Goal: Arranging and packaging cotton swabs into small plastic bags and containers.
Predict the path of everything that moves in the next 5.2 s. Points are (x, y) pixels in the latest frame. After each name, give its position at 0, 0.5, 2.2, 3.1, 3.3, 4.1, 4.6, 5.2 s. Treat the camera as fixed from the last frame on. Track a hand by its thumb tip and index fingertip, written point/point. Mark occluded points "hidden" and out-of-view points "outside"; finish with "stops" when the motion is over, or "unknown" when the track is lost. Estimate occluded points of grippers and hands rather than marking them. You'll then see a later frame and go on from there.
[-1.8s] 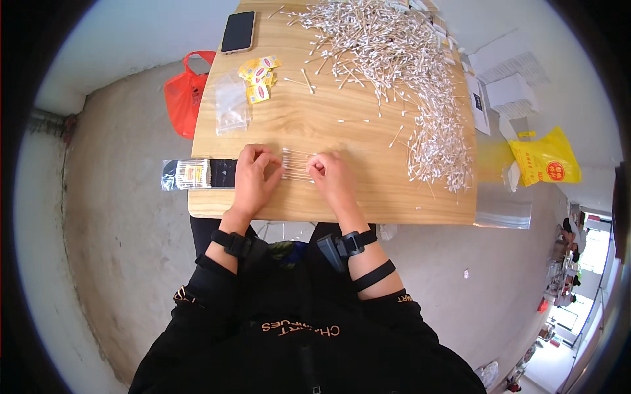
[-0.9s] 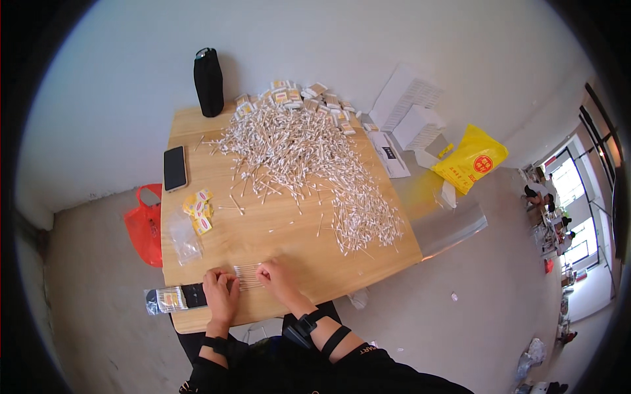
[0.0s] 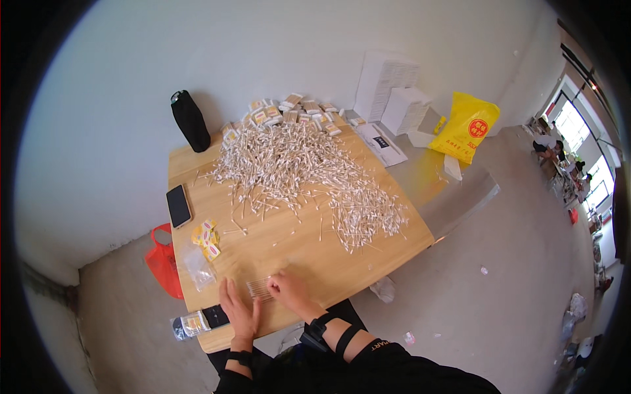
left hand: (258, 299)/(234, 282) (289, 315)/(260, 284) (280, 312)/(258, 283) unknown
right hand: (270, 286)/(272, 286) (269, 286)/(271, 286) (260, 284)/(256, 279) stops

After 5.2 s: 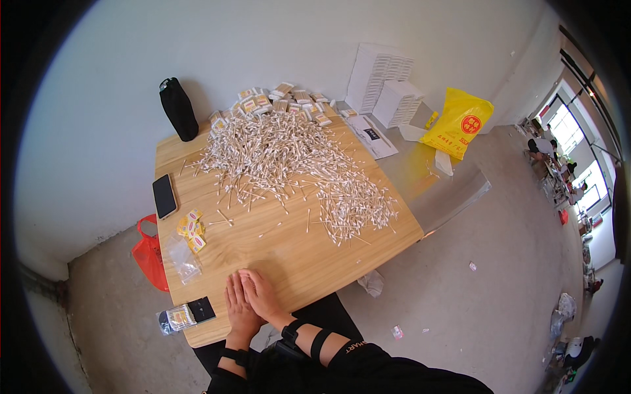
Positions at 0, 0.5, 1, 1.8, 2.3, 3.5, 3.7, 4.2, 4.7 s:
single cotton swab: (269, 230) (269, 230) (269, 230) (269, 230) (253, 255) (248, 277) (251, 277) hidden hidden
right hand: (245, 277)/(243, 272) (245, 277)/(242, 273) (245, 277)/(242, 272) (273, 258)/(274, 250) (268, 256)/(267, 249) (298, 232)/(305, 224) (301, 227)/(305, 221) (263, 258)/(262, 256) (265, 271)/(261, 259)

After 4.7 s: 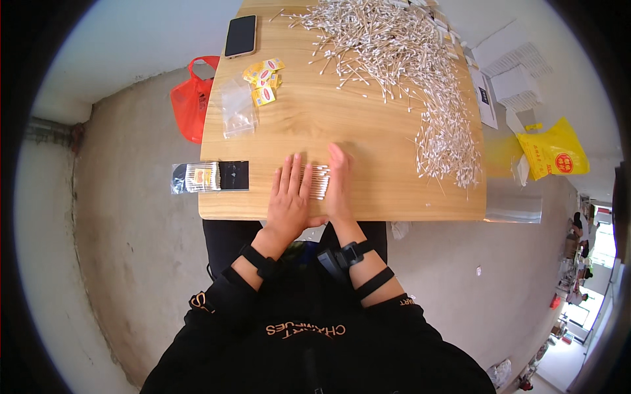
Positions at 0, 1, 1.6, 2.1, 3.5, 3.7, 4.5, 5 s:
row of cotton swabs: (318, 183) (312, 170) (311, 174) (309, 174) (239, 175) (240, 175) (233, 177) (217, 177)
labeled plastic bag of cotton swabs: (197, 177) (197, 177) (197, 177) (197, 177) (206, 177) (211, 177) (208, 177) (204, 178)
pair of cotton swabs: hidden hidden (309, 156) (327, 129) stops
left hand: (323, 219)/(307, 164) (317, 207)/(303, 154) (321, 213)/(303, 154) (319, 213)/(295, 157) (187, 168)/(175, 167) (193, 162)/(201, 165) stops
right hand: (334, 162)/(332, 146) (340, 151)/(330, 138) (316, 156)/(319, 153) (326, 158)/(326, 144) (252, 152)/(248, 134) (255, 152)/(247, 134) (247, 155)/(250, 138) (226, 157)/(232, 145)

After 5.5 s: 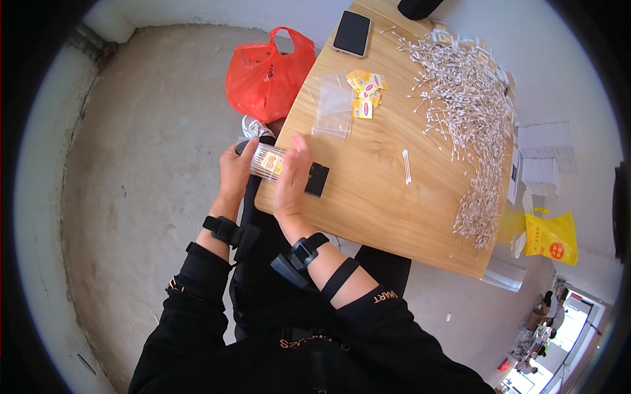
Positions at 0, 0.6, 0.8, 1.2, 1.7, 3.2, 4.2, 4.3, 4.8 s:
labeled plastic bag of cotton swabs: (267, 162) (267, 161) (249, 154) (196, 138) (294, 209) (376, 217) (379, 222) stops
left hand: (255, 138)/(257, 145) (255, 150)/(258, 148) (261, 151)/(262, 146) (213, 134)/(219, 132) (290, 192)/(305, 189) (376, 230)/(380, 218) (372, 224)/(372, 219) (373, 224)/(373, 219) (379, 227)/(380, 222)
right hand: (292, 149)/(298, 134) (302, 151)/(302, 136) (270, 140)/(281, 127) (219, 121)/(234, 100) (321, 220)/(314, 197) (398, 235)/(400, 233) (396, 232)/(398, 229) (396, 232)/(398, 229) (391, 232)/(394, 230)

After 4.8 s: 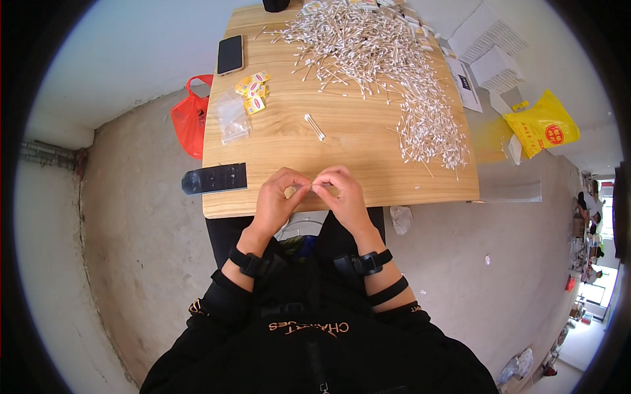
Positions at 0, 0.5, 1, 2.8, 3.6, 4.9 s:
labeled plastic bag of cotton swabs: (311, 187) (303, 186) (299, 187) (313, 209) hidden hidden
empty clear plastic bag: (233, 120) (233, 120) (233, 120) (233, 120) (234, 123) (246, 176)
left hand: (306, 188)/(305, 184) (300, 184)/(296, 179) (296, 183)/(301, 182) (276, 180)/(276, 187) (280, 182)/(282, 181) (257, 183)/(259, 184)
right hand: (318, 187)/(319, 184) (321, 186)/(322, 181) (305, 179)/(299, 180) (312, 199)/(315, 196) (248, 142)/(250, 125) (262, 190)/(261, 180)

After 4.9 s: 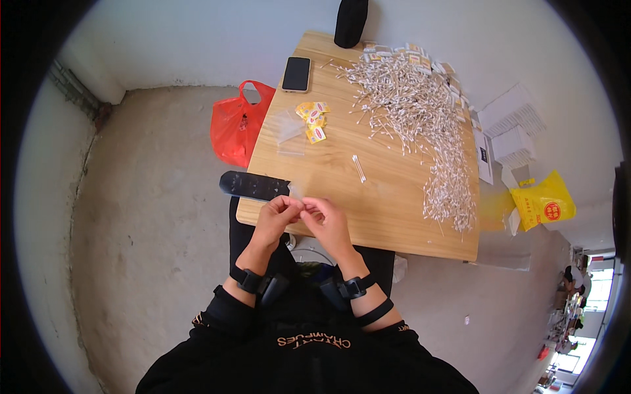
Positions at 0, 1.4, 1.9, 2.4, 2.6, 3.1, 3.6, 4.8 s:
empty clear plastic bag: (298, 195) (307, 214) (299, 218) (216, 201) (209, 201) (216, 181) (235, 182) (236, 182)
pair of cotton swabs: (359, 168) (359, 168) (359, 168) (359, 168) (359, 168) (359, 168) (359, 168) (351, 196)
left hand: (299, 203)/(300, 205) (314, 226)/(306, 208) (308, 233)/(302, 198) (226, 208)/(214, 185) (219, 207)/(209, 187) (222, 195)/(223, 167) (228, 198)/(240, 169) (351, 209)/(350, 178)
right hand: (304, 212)/(305, 202) (310, 212)/(306, 211) (303, 211)/(302, 214) (352, 202)/(346, 204) (354, 204)/(348, 204) (354, 204)/(348, 204) (351, 204)/(345, 203) (385, 141)/(399, 134)

